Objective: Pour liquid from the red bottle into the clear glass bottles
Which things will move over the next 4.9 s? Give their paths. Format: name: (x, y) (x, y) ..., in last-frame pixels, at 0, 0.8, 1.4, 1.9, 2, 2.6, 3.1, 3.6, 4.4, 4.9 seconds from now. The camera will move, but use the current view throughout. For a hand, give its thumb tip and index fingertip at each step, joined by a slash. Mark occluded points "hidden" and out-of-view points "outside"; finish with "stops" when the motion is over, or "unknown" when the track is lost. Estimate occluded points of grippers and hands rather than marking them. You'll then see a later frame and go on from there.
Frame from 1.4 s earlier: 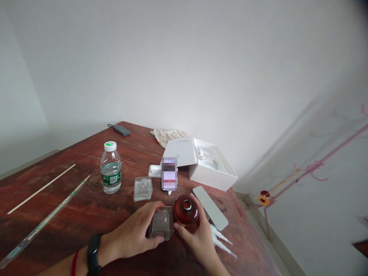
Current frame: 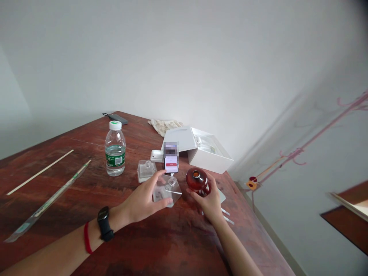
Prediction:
red bottle: (197, 182) (193, 185) (193, 184) (193, 184) (193, 184) (190, 185) (192, 185) (192, 194) (194, 202) (194, 202)
left hand: (169, 200)/(166, 172) (168, 202)/(170, 174) (168, 204)/(171, 179) (167, 202)/(168, 178) (167, 201)/(167, 177) (167, 201)/(167, 177) (166, 201)/(167, 175) (164, 208)/(171, 177) (162, 209)/(174, 181) (163, 211)/(175, 182)
right hand: (188, 189)/(200, 173) (186, 191)/(196, 174) (186, 192)/(194, 173) (187, 192)/(194, 173) (187, 192)/(194, 173) (187, 193)/(192, 174) (184, 192)/(194, 174) (184, 210)/(193, 182) (189, 222)/(192, 189) (191, 222)/(192, 188)

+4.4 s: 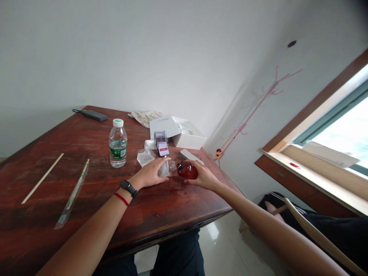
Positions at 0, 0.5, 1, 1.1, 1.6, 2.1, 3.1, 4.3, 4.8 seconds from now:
right hand: (186, 182)/(184, 162) (187, 182)/(184, 161) (189, 179)/(184, 160) (189, 179)/(184, 160) (189, 178)/(183, 157) (191, 176)/(183, 158) (190, 173)/(180, 156) stops

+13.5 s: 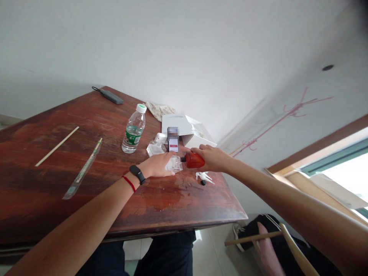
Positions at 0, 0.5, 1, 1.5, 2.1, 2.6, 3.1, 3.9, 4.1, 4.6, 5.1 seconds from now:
right hand: (193, 170)/(192, 154) (192, 170)/(191, 154) (192, 170)/(191, 154) (193, 168)/(190, 152) (192, 167)/(189, 151) (196, 166)/(189, 151) (196, 164)/(188, 150) (198, 162)/(187, 149) (197, 162)/(186, 149) stops

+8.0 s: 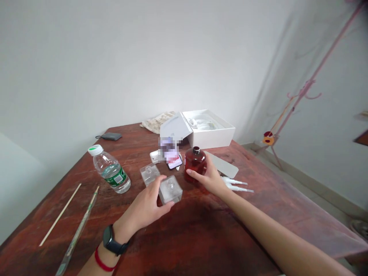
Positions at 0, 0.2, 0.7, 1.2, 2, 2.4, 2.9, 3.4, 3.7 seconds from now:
left hand: (171, 202)/(167, 179) (171, 203)/(168, 179) (169, 201)/(167, 178) (168, 199)/(167, 177) (171, 202)/(168, 178) (172, 202)/(169, 178) (173, 208)/(171, 180) (177, 210)/(171, 179) (177, 210)/(171, 179)
right hand: (187, 170)/(195, 152) (187, 170)/(195, 154) (188, 170)/(195, 152) (186, 172)/(193, 152) (202, 160)/(207, 157) (189, 172)/(202, 186) (178, 209)/(174, 174) (177, 214)/(174, 182) (177, 215)/(175, 185)

